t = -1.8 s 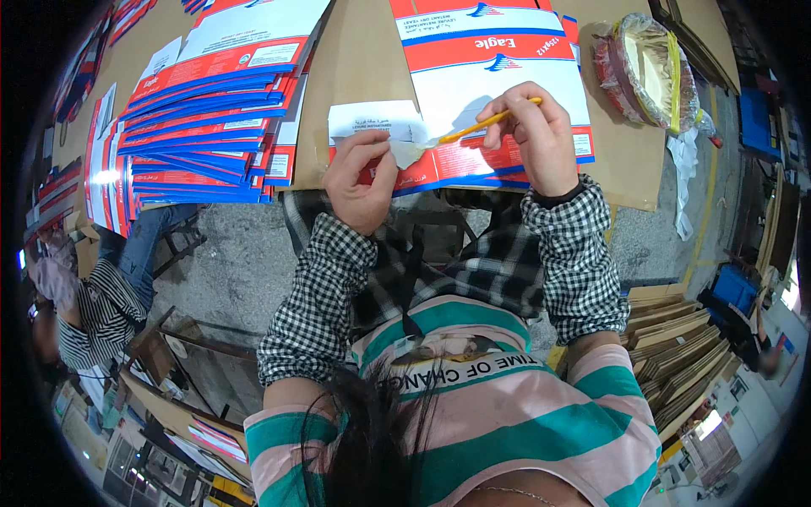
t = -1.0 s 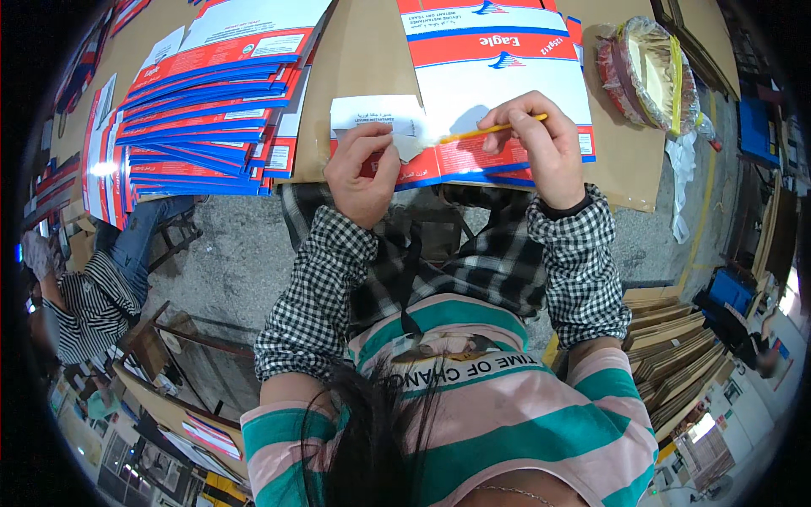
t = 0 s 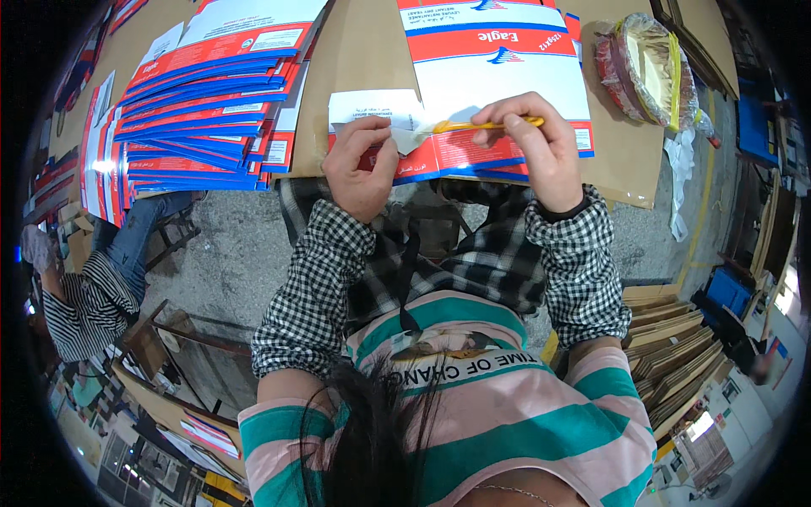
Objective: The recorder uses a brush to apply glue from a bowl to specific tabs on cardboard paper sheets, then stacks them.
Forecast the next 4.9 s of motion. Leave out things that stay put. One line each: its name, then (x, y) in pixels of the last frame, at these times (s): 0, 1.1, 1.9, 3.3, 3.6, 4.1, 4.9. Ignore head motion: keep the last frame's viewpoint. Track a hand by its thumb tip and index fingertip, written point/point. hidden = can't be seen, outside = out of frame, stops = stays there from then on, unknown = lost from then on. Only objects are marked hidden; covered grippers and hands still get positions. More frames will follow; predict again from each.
yellow glue brush: (479, 125) (482, 135) (477, 134) (468, 103) (473, 101) (470, 101) (478, 112)
right hand: (511, 119)/(497, 123) (511, 124)/(499, 130) (514, 115)/(498, 121) (502, 82)/(488, 89) (502, 82)/(490, 89) (502, 83)/(488, 89) (520, 77)/(502, 89)

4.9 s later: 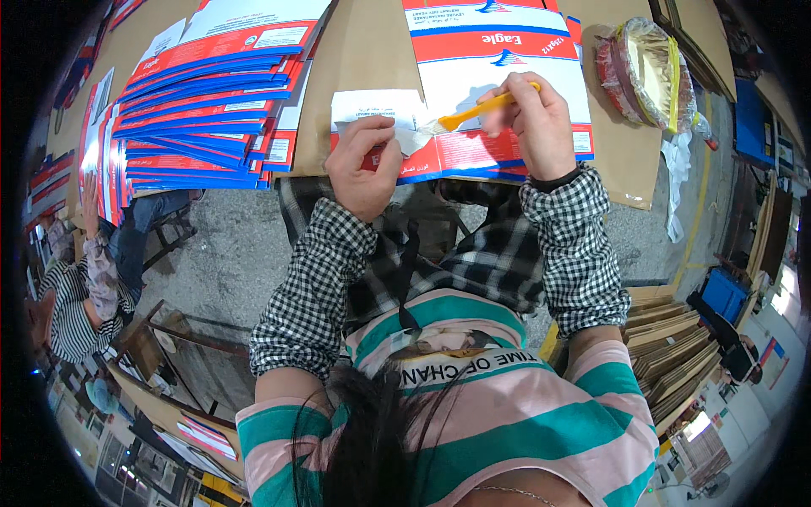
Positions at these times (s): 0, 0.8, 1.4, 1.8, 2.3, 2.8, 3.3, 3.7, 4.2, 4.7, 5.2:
yellow glue brush: (479, 110) (498, 114) (563, 172) (601, 185) (617, 199) (634, 207) (674, 244) (713, 206) (697, 165) (685, 168) (670, 167)
red, white and blue Eagle cardboard sheet: hidden (488, 85) (479, 83) (479, 83) (475, 72) (472, 80) outside (260, 41) (235, 88) (224, 92) (204, 106)
right hand: (521, 76)/(503, 88) (549, 93)/(528, 101) (626, 185)/(609, 176) (651, 203)/(636, 196) (667, 225)/(650, 213) (676, 234)/(661, 222) (696, 271)/(691, 262) (730, 259)/(726, 239) (730, 204)/(719, 176) (721, 206)/(712, 196) (704, 208)/(694, 194)

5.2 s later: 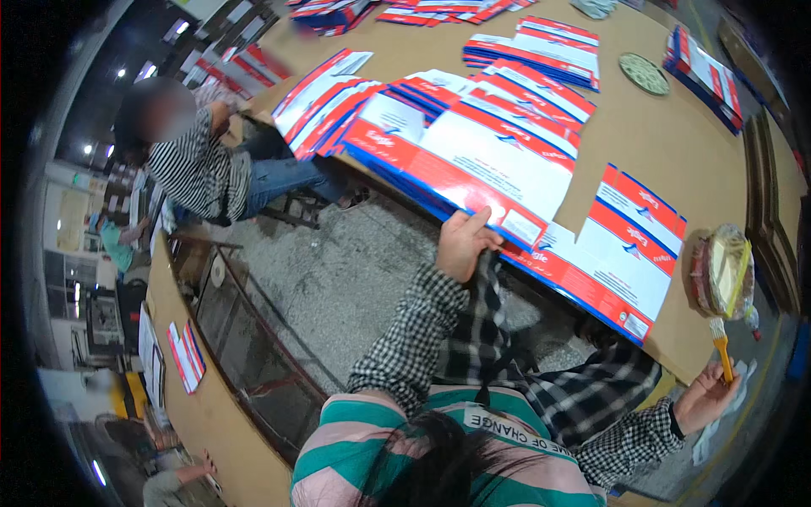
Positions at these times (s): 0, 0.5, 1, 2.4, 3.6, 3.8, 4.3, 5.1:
yellow glue brush: (722, 350) (723, 356) (720, 349) (703, 348) (697, 346) stops
red, white and blue Eagle cardboard sheet: (488, 155) (515, 90) (525, 112) (539, 117) stops
left hand: (488, 207)/(491, 213) (495, 118)/(495, 126) (502, 129)/(502, 138) (550, 289)/(556, 253) (562, 262)/(552, 243) (560, 269)/(551, 248) (560, 265)/(548, 247) (549, 242)/(545, 242)
right hand: (737, 384)/(733, 371) (740, 384)/(734, 371) (738, 379)/(732, 368) (726, 376)/(722, 367) (722, 376)/(716, 367) (720, 379)/(714, 369) stops

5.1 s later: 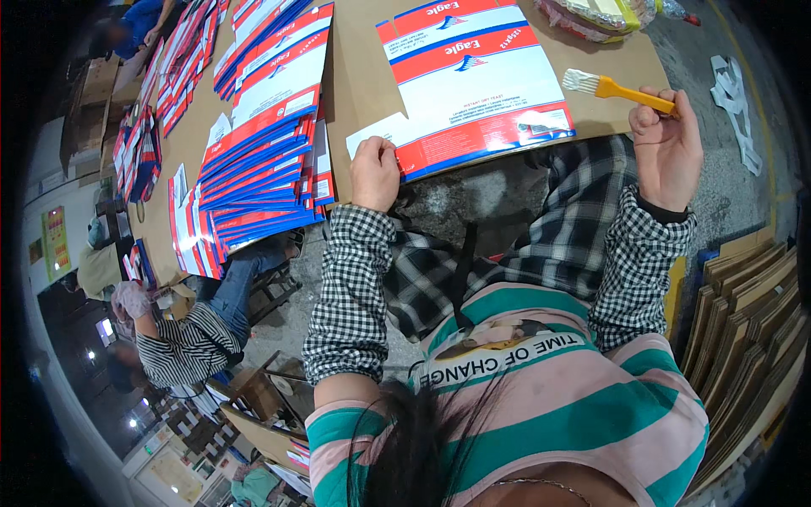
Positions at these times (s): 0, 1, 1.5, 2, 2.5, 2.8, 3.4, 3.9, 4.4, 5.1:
yellow glue brush: (620, 93) (617, 97) (617, 99) (613, 95) (625, 67) outside (636, 14) (643, 12) (648, 12) (458, 166)
left hand: (389, 147)/(388, 150) (412, 149)/(395, 154) (390, 147)/(389, 152) (389, 148)/(393, 163) (378, 165)/(384, 159) (346, 190)/(355, 184) (350, 200)/(353, 195) (356, 201)/(358, 196) (338, 208)/(335, 197) (387, 174)/(386, 171)
right hand: (686, 101)/(665, 95) (682, 105)/(662, 101) (681, 105)/(661, 102) (676, 101)/(657, 97) (688, 87)/(670, 80) (681, 20)/(676, 9) (666, 27)/(668, 26) (678, 24)/(678, 19) (698, 20)/(691, 13) (438, 155)/(440, 141)

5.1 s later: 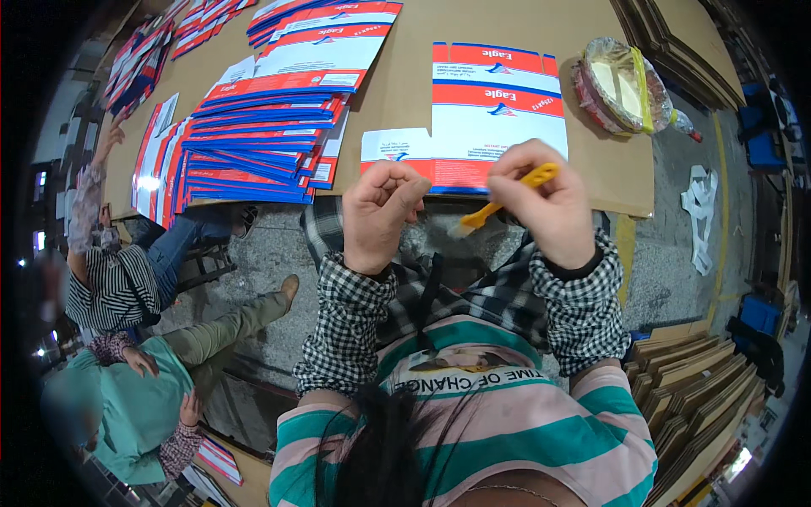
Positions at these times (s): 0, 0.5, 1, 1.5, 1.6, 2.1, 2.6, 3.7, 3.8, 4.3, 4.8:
yellow glue brush: (504, 200) (487, 225) (486, 225) (494, 239) (499, 237) (524, 249) (528, 226) (536, 219) stops
left hand: (424, 183)/(421, 180) (454, 198)/(447, 190) (454, 197)/(446, 192) (464, 208)/(457, 204) (462, 207)/(454, 204) (315, 76)/(280, 61) unknown
right hand: (493, 185)/(496, 174) (463, 217)/(473, 198) (464, 212)/(473, 199) (474, 227)/(481, 217) (479, 227)/(486, 216) (534, 207)/(532, 210) (550, 175)/(534, 183) (568, 169)/(552, 175) (564, 170)/(548, 175) (567, 176)/(553, 183) (566, 175)/(552, 183)

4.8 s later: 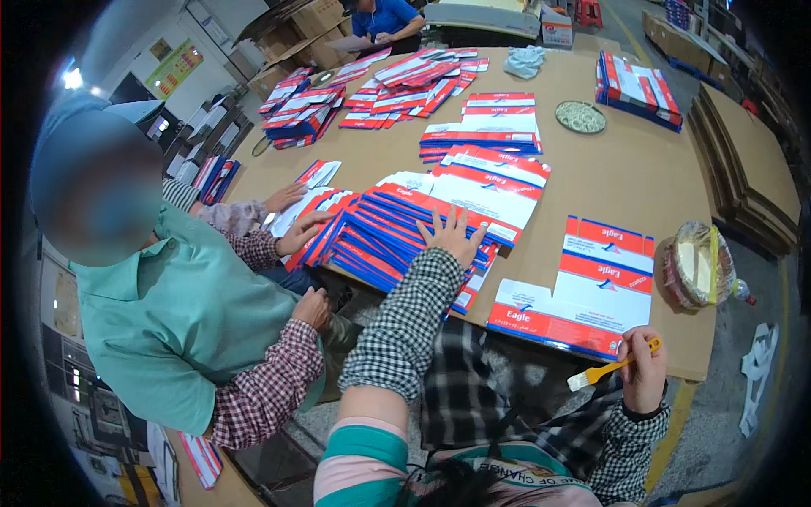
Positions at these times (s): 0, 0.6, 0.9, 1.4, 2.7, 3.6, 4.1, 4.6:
yellow glue brush: (613, 366) (623, 369) (654, 363) (671, 326) (640, 295) (654, 292) (666, 285) (653, 289)
left hand: (486, 226)/(461, 205) (547, 271)/(535, 275) (524, 282)/(538, 297) (500, 188)/(516, 180) (595, 396)/(624, 359) (631, 374)/(625, 368) (647, 374)/(642, 361) (639, 357)/(643, 350)
right hand: (642, 333)/(631, 338) (654, 337)/(641, 339) (696, 337)/(679, 334) (709, 335)/(693, 307) (678, 310)/(654, 281) (690, 320)/(670, 287) (703, 325)/(686, 277) (686, 332)/(670, 278)

